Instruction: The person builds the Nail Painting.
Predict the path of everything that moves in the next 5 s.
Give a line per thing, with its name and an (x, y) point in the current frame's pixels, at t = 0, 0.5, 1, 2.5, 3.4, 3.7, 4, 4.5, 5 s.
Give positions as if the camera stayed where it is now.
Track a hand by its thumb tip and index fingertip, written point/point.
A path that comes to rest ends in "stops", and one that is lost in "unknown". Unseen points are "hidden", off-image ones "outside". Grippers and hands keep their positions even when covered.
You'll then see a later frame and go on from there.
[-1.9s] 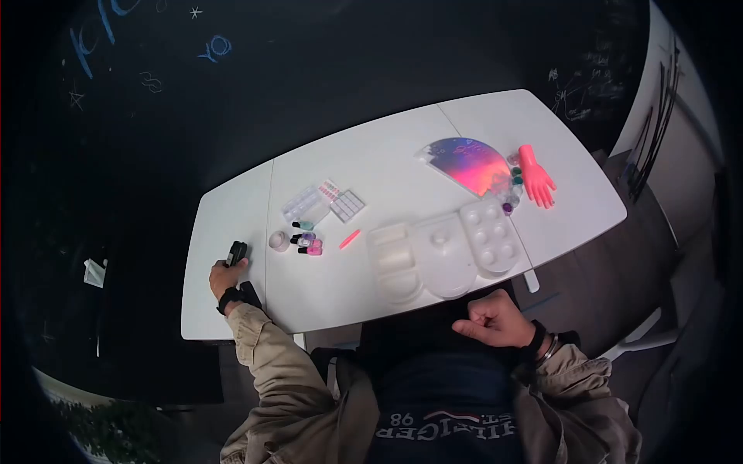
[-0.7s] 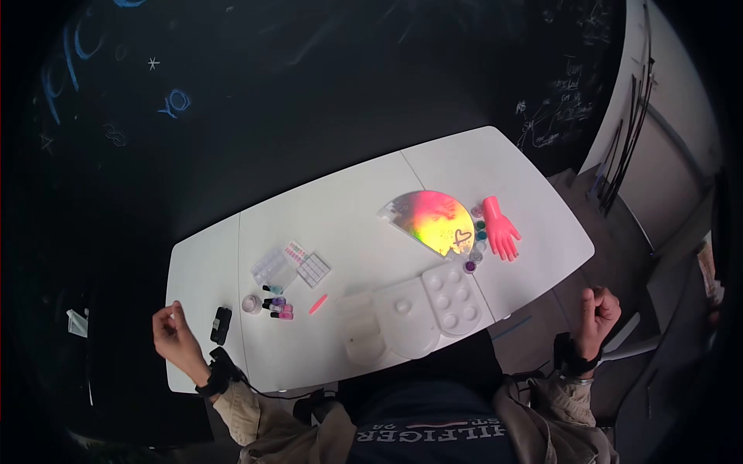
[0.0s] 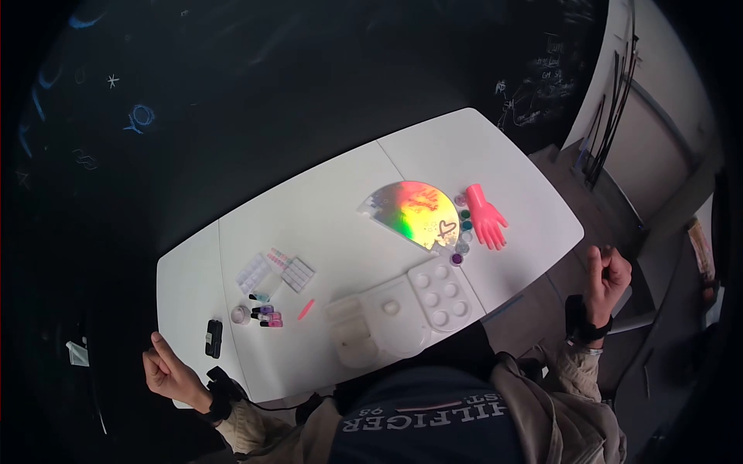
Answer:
holographic semicircular panel: (413, 212) (413, 212) (413, 212) (413, 212) (413, 212) (404, 208) (405, 207) (398, 214) (388, 208)
white compartment tray: (396, 317) (396, 317) (396, 317) (380, 309) (353, 295) (353, 295) (363, 295) (359, 296) (355, 295)
left hand: (150, 334)/(166, 371) (139, 365)/(164, 399) (140, 414)/(173, 438) (339, 330)/(329, 320) (304, 293)/(300, 290) (315, 294)/(309, 291) (368, 316)/(357, 295) (359, 317)/(354, 297) (350, 316)/(351, 300)
right hand: (592, 246)/(603, 274) (599, 241)/(609, 270) (572, 227)/(585, 254) (426, 285)/(443, 277) (423, 236)/(433, 199) (417, 246)/(429, 204) (420, 249)/(436, 207) (420, 252)/(428, 195) (414, 226)/(429, 185)

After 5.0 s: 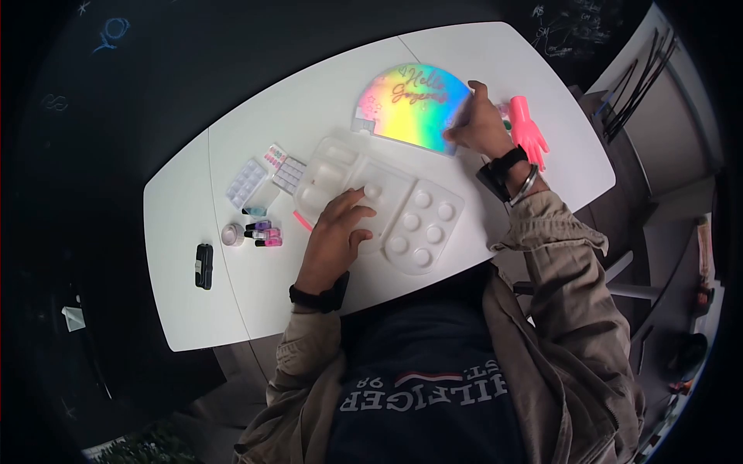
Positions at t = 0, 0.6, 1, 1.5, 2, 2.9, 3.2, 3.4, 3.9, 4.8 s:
holographic semicircular panel: (413, 107) (427, 130) (411, 161) (409, 166) (404, 167) (396, 169) (407, 171) (408, 175) (405, 172) (401, 170)
white compartment tray: (375, 206) (383, 206) (385, 207) (388, 206) (388, 206) (388, 206) (388, 206) (388, 206) (388, 206) (394, 208)
left hand: (366, 232)/(369, 213) (353, 231)/(368, 213) (354, 230)/(365, 207) (337, 182)/(334, 156) (364, 122)/(376, 112) (360, 118)/(373, 114) (357, 121)/(368, 113) (357, 121)/(362, 119) (358, 120)/(363, 116) (348, 120)/(363, 117)
right hand: (447, 130)/(467, 85) (466, 164)/(469, 152) (444, 194)/(439, 175) (443, 206)/(442, 181) (454, 214)/(464, 208) (451, 223)/(455, 215) (469, 216)/(478, 210) (474, 224)/(483, 215) (462, 225)/(474, 216) (464, 222)/(473, 212)

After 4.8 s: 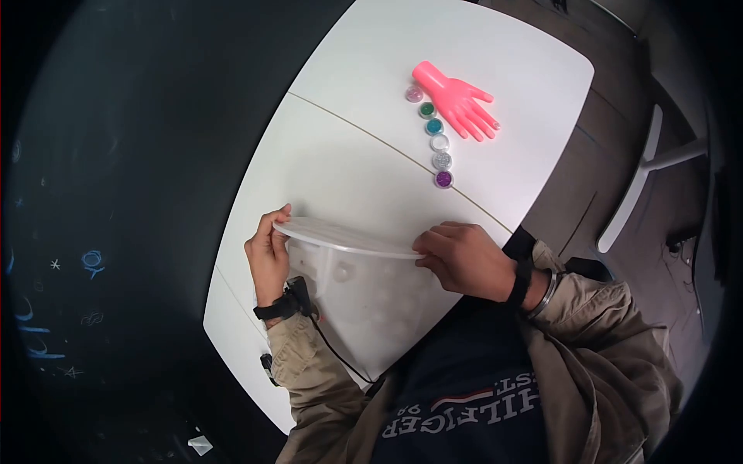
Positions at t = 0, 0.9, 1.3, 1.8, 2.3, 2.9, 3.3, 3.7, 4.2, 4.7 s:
holographic semicircular panel: (346, 240) (348, 236) (313, 197) (305, 190) stops
white compartment tray: (348, 290) (353, 286) (350, 236) stops
pink practice hand: (455, 101) (455, 101) (455, 101) (447, 98) (451, 91) (383, 123) (338, 197) (324, 233) (326, 240) (327, 240)
left hand: (277, 228)/(285, 218) (281, 224)/(288, 218) (268, 236)/(272, 239) (250, 275)/(244, 269) (324, 337)/(319, 336) (324, 283)/(322, 284) (313, 295)/(312, 293) (311, 302)/(311, 301) (318, 304)/(316, 304) (327, 299)/(323, 300)
right hand: (421, 264)/(424, 250) (426, 257)/(432, 251) (471, 164)/(476, 147) (463, 129)/(466, 92) (464, 128)/(478, 92) (408, 157)/(390, 120) (367, 233)/(342, 191) (353, 269)/(331, 221) (351, 276)/(328, 225) (352, 278)/(330, 226)

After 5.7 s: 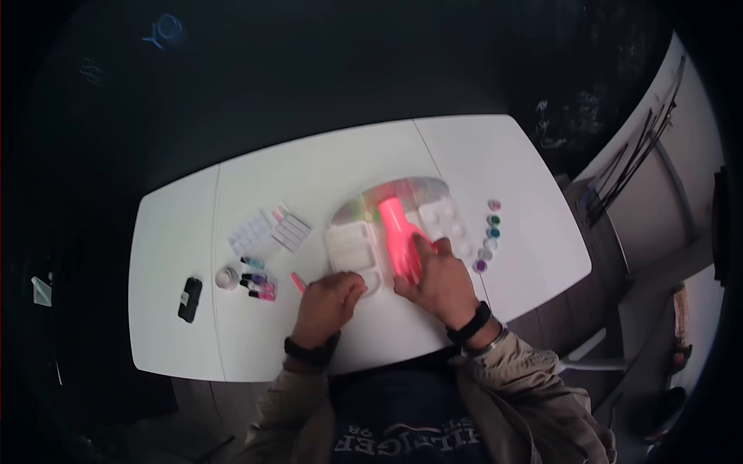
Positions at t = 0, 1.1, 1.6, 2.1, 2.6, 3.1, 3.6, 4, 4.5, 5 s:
purple glitter jar: (479, 266) (479, 266) (479, 266) (479, 266) (479, 266) (483, 268) (487, 264) (455, 230) (431, 223) (430, 224)
left hand: (362, 289)/(359, 285) (368, 288)/(363, 282) (369, 289)/(366, 284) (364, 284)/(362, 280) (309, 282)/(307, 279) (325, 285)/(322, 281) (329, 286)/(323, 284) (335, 286)/(331, 284) (344, 290)/(339, 287) (347, 290)/(342, 288)
right hand: (400, 279)/(419, 237) (397, 280)/(413, 231) (397, 284)/(416, 236) (387, 287)/(410, 240) (484, 258)/(492, 240) (479, 271)/(481, 265) (484, 266)/(486, 259) (454, 237)/(457, 228) (435, 229)/(435, 222) (439, 231)/(435, 230)

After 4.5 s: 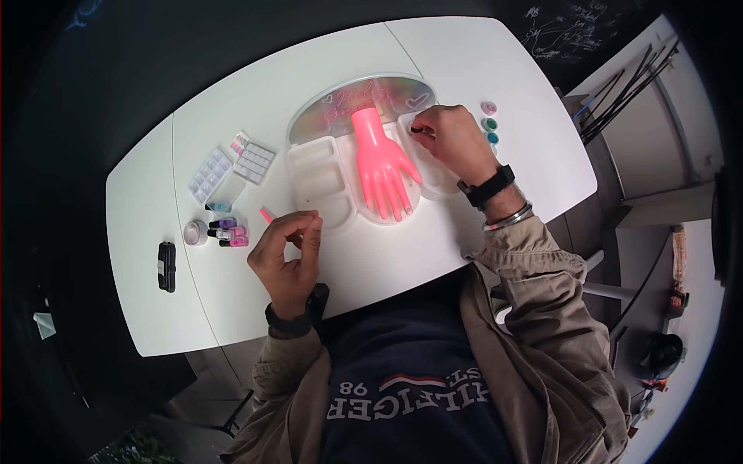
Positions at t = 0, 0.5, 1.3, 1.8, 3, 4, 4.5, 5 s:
pink glitter jar: (489, 108) (489, 108) (489, 108) (491, 108) (440, 124) stops
right hand: (421, 134)/(420, 127) (427, 137)/(421, 136) (503, 119)/(492, 109) (504, 120)/(489, 108) (444, 129)/(444, 124) (492, 131)/(471, 112) (505, 141)/(488, 124) (504, 140)/(495, 126)

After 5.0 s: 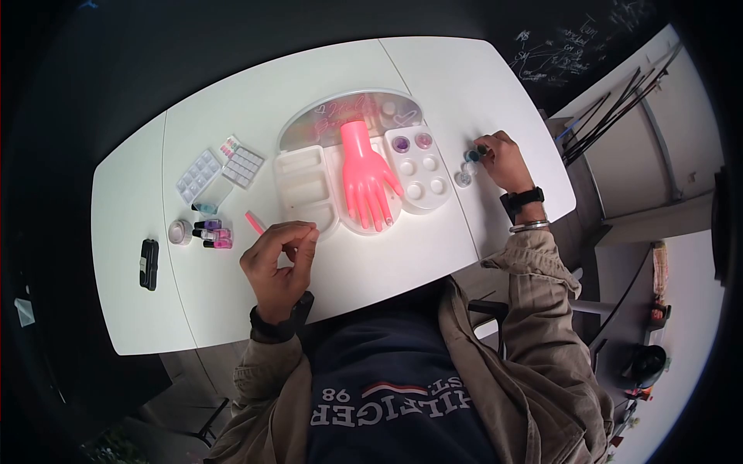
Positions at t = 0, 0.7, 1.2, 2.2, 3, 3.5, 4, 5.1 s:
green glitter jar: (482, 150) (422, 157) (408, 165) stops
teal glitter jar: (471, 155) (471, 155) (471, 155) (471, 158) (433, 162) stops
silver glitter jar: (462, 179) (462, 179) (462, 179) (462, 179) (462, 179) (462, 179) (462, 179) (417, 189)
right hand: (485, 158)/(478, 144) (426, 169)/(421, 153) (419, 175)/(413, 167) (485, 163)/(470, 150) (437, 170)/(436, 157) (450, 175)/(436, 163) (473, 190)/(460, 169) (420, 198)/(421, 188)

